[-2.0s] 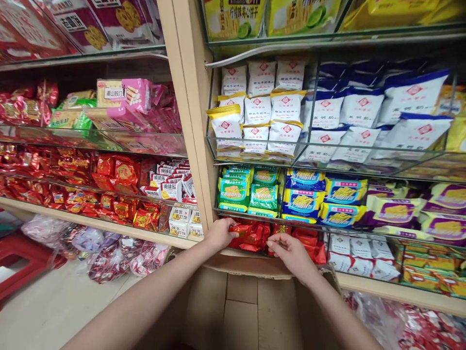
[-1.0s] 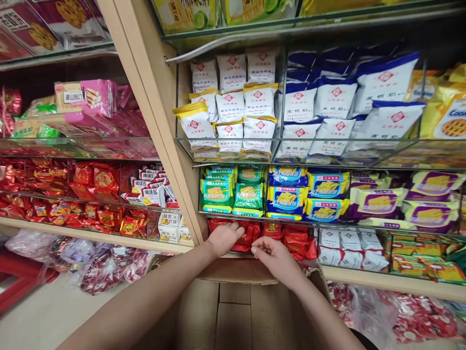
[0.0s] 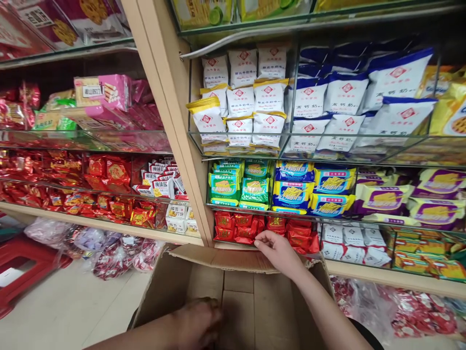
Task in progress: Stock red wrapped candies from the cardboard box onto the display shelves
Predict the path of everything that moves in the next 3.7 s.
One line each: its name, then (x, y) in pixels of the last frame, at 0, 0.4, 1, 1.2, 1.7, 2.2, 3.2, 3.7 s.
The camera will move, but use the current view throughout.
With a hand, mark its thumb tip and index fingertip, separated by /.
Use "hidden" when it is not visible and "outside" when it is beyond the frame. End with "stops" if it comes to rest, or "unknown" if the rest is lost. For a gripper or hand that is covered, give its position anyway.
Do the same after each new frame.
red snack packet with gold lettering: hidden hidden (230, 290) (254, 279) (242, 283) (243, 269) (221, 221) (228, 220)
left hand: (213, 340)/(218, 329) outside (225, 276)/(226, 274) (233, 272)/(237, 266) (232, 273)/(232, 260) (238, 275)/(235, 250) (235, 221)/(235, 221) (232, 214)/(234, 213)
right hand: (256, 241)/(256, 243) (255, 246)/(254, 249) (228, 331)/(239, 277) (244, 289)/(248, 274) (257, 293)/(251, 266) (256, 277)/(264, 260) (257, 259)/(254, 259) (259, 262)/(255, 262)

